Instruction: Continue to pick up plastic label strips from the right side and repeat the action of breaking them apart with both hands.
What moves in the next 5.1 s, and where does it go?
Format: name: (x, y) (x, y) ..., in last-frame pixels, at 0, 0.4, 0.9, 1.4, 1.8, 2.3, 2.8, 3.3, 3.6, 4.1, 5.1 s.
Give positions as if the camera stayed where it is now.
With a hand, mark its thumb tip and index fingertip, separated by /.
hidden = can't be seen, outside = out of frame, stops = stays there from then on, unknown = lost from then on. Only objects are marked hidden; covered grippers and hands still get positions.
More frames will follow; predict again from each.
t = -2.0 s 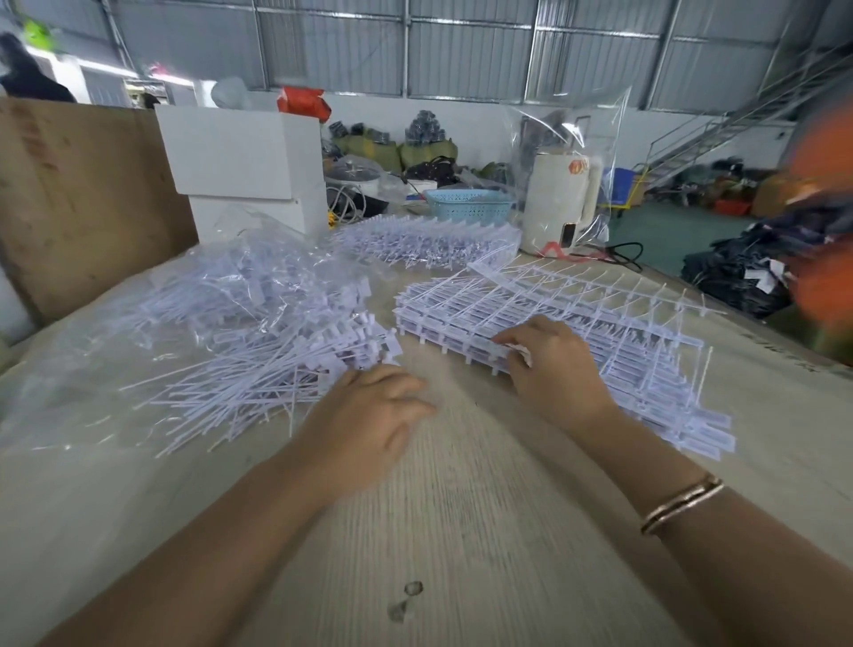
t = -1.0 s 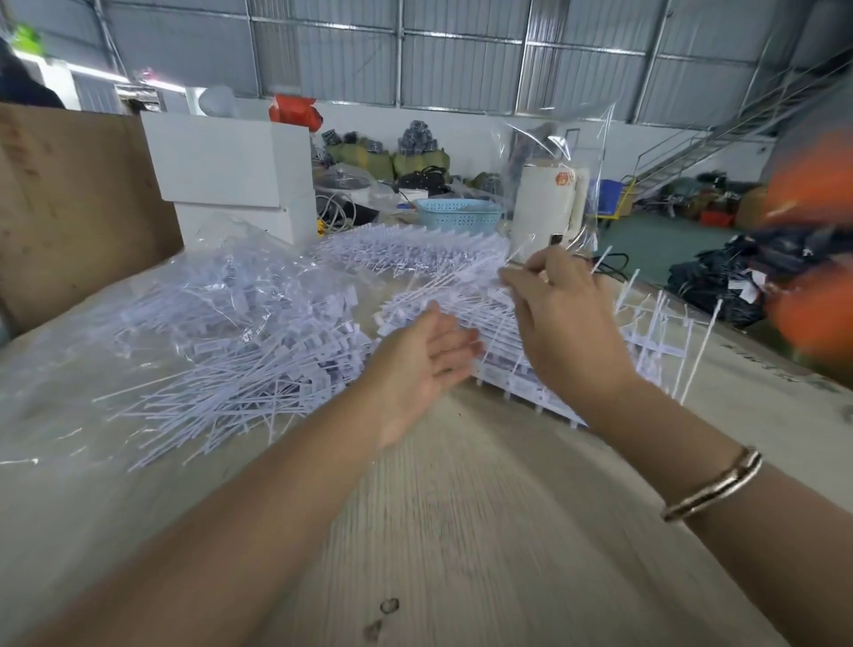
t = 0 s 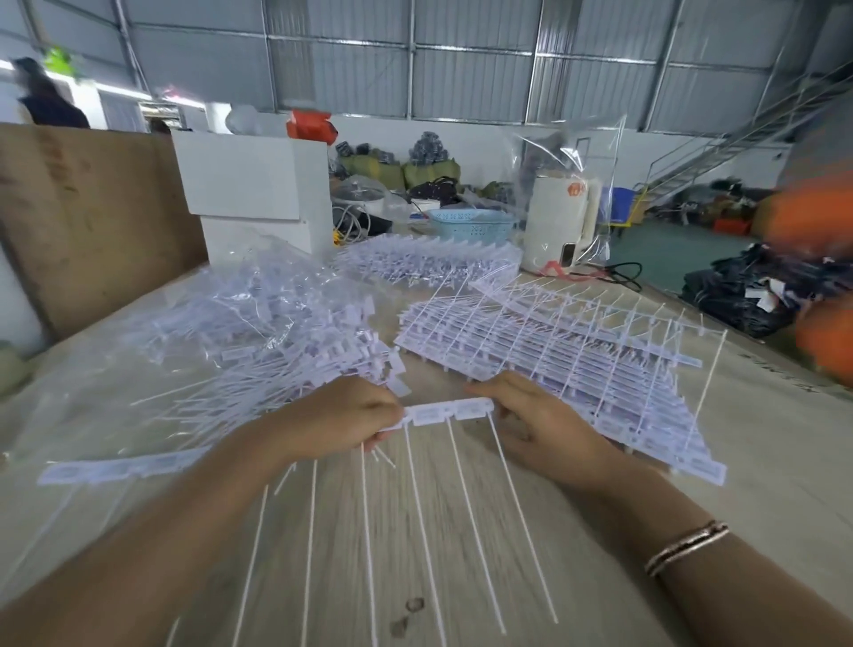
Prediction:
white plastic label strip: (287, 447) (261, 463) (236, 464) (236, 466) (251, 463) (241, 455) (243, 459) (265, 460) (261, 464) (267, 457) (279, 449)
left hand: (401, 406)/(381, 438) (430, 453)/(424, 452) (419, 456)/(401, 454) (398, 447)/(419, 434) (415, 444)/(425, 424) (415, 445)/(406, 448) (393, 449)/(417, 436) (420, 435)/(428, 416) (410, 448)/(406, 452) (421, 444)/(415, 445) (401, 437)/(415, 422)
right hand: (480, 425)/(461, 390) (453, 437)/(454, 427) (454, 424)/(461, 446) (483, 438)/(434, 417) (446, 435)/(430, 416) (458, 416)/(462, 440) (485, 436)/(447, 423) (442, 440)/(426, 416) (447, 435)/(435, 419) (455, 415)/(455, 430) (470, 433)/(434, 404)

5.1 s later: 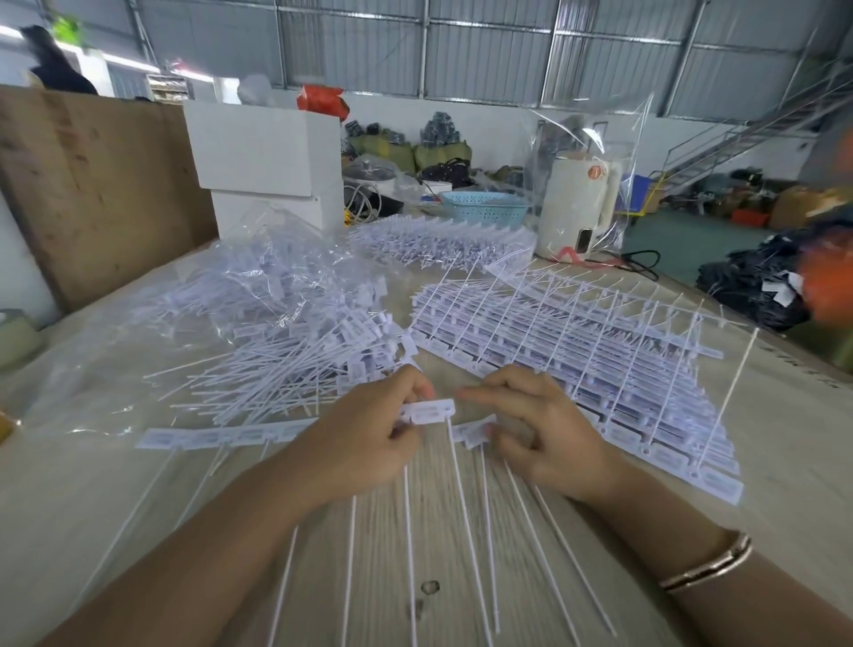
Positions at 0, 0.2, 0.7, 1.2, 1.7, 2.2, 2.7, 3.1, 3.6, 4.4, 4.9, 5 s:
white plastic label strip: (296, 431) (312, 434) (314, 431) (327, 426) (318, 427) (397, 415) (400, 409) (389, 412) (410, 419) (413, 413) (377, 400) (381, 393)
left hand: (419, 423)/(434, 408) (443, 426)/(453, 401) (433, 427)/(423, 435) (431, 421)/(420, 431) (419, 421)/(433, 410) (433, 414)/(426, 420) (436, 418)/(432, 425) (430, 418)/(425, 412) (428, 414)/(443, 394) (450, 421)/(451, 425) (401, 399)/(393, 416) (386, 389)/(396, 404)
right hand: (490, 421)/(453, 390) (458, 421)/(440, 398) (468, 418)/(454, 408) (533, 359)/(523, 385) (515, 420)/(466, 403) (475, 404)/(459, 388) (476, 402)/(462, 391) (501, 401)/(485, 376) (464, 429)/(437, 402) (479, 395)/(461, 383) (526, 374)/(504, 378) (512, 401)/(492, 367)

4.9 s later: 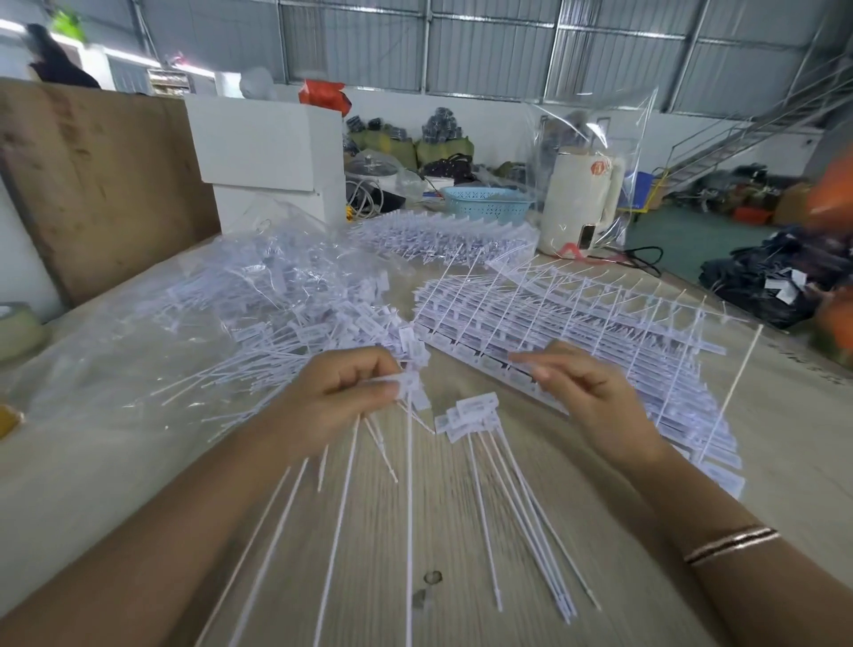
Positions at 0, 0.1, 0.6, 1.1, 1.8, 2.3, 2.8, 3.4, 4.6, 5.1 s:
white plastic label strip: (380, 390) (384, 383) (425, 408) (424, 404) (400, 389) (430, 400) (436, 398) (432, 403) (445, 398) (425, 378)
left hand: (404, 388)/(395, 405) (389, 379)/(398, 394) (438, 413)/(460, 376) (437, 418)/(439, 417) (416, 404)/(426, 399) (446, 404)/(447, 326) (441, 402)/(431, 412) (421, 401)/(436, 401) (452, 400)/(455, 393) (426, 381)/(439, 367)
right hand: (528, 365)/(506, 369) (514, 392)/(494, 358) (504, 391)/(463, 354) (475, 399)/(464, 382) (517, 378)/(498, 362) (495, 397)/(456, 367) (473, 402)/(465, 376) (476, 414)/(455, 374) (481, 387)/(463, 376) (519, 378)/(495, 347)

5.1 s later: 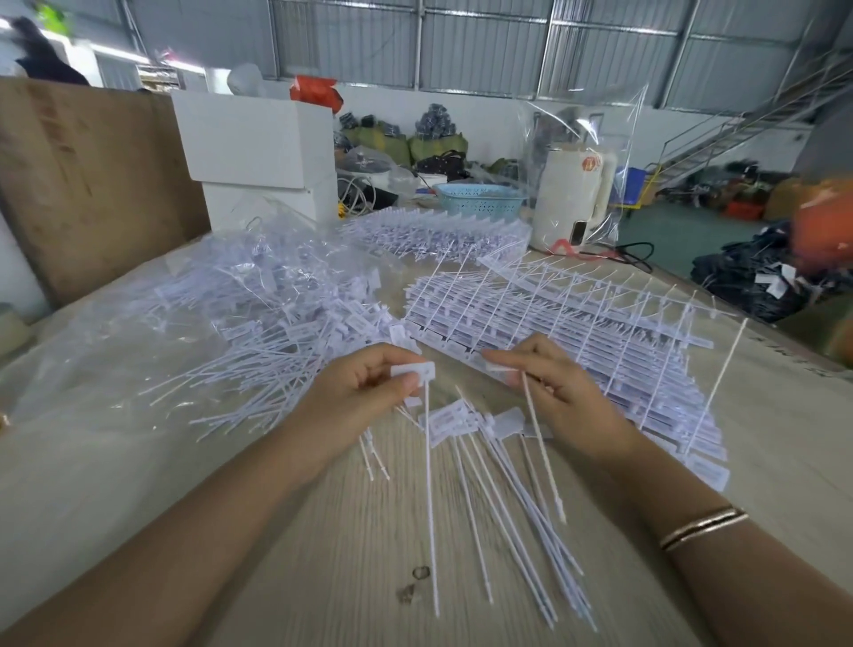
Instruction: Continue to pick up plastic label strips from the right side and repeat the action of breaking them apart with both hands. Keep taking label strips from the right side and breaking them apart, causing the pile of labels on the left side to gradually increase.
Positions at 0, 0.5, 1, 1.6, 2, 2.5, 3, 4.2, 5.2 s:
white plastic label strip: hidden hidden (544, 387) (544, 387) (544, 387) (544, 387) (544, 387) (544, 387) (513, 343)
bunch of white plastic labels: (485, 451) (485, 451) (460, 461) (445, 405) (333, 333) (336, 353) (347, 351) (334, 349) (334, 349)
left hand: (415, 378)/(428, 364) (434, 359)/(419, 363) (519, 485)/(436, 494) (397, 426)/(406, 397) (320, 332)/(303, 317) (369, 395)/(314, 311) (348, 394)/(307, 315) (328, 389)/(315, 291) (476, 314)/(499, 331)
right hand: (508, 374)/(484, 344) (549, 359)/(505, 338) (518, 476)/(484, 493) (559, 383)/(524, 357) (539, 384)/(504, 376) (411, 420)/(414, 423) (297, 461)/(301, 434) (423, 370)/(408, 345) (511, 354)/(503, 333)

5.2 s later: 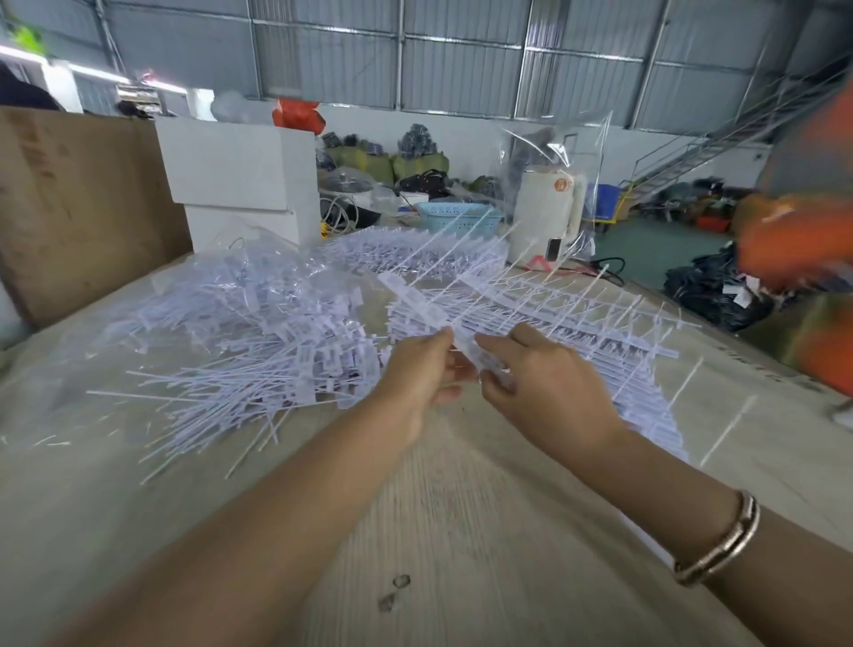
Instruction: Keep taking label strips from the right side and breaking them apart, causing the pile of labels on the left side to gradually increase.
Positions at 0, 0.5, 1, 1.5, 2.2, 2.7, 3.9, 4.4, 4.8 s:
white plastic label strip: (486, 358) (364, 375) (277, 422) (242, 453) (245, 453) (227, 452) (252, 449) (237, 450) (247, 449)
left hand: (451, 330)/(473, 346) (419, 344)/(396, 370) (418, 402)/(413, 392) (412, 429)/(410, 412) (420, 420)/(422, 414) (418, 433)/(411, 396) (414, 424)/(407, 418) (405, 432)/(402, 416) (418, 435)/(420, 386)
right hand: (484, 368)/(477, 348) (521, 310)/(496, 298) (439, 405)/(430, 391) (428, 429)/(428, 432) (444, 399)/(444, 410) (430, 430)/(429, 433) (429, 407)/(428, 412) (445, 410)/(443, 417) (413, 410)/(404, 412)

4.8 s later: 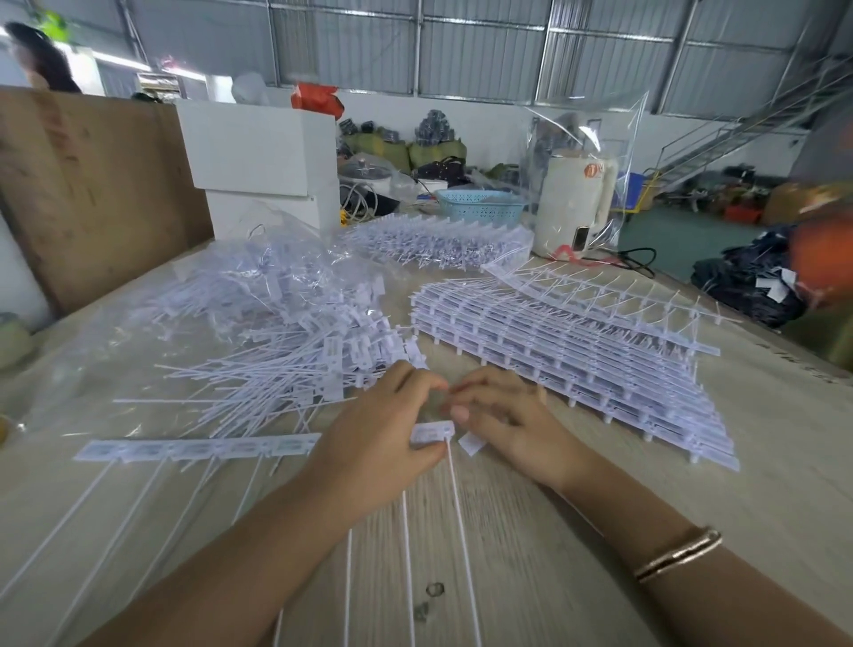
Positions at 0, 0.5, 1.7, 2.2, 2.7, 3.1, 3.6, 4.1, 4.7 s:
white plastic label strip: (273, 446) (289, 440) (304, 449) (306, 451) (296, 437) (374, 402) (333, 414) (319, 422) (331, 427)
left hand: (449, 435)/(451, 384) (436, 419)/(438, 404) (456, 412)/(462, 429) (460, 421)/(453, 420) (451, 427)/(405, 434) (468, 397)/(454, 384) (449, 393)/(458, 368) (441, 403)/(453, 372) (468, 417)/(470, 372)
right hand: (444, 409)/(434, 410) (453, 409)/(456, 428) (480, 390)/(470, 403) (498, 382)/(492, 396) (481, 379)/(462, 384) (475, 379)/(463, 404) (469, 387)/(461, 391) (491, 378)/(491, 393) (451, 400)/(447, 418)

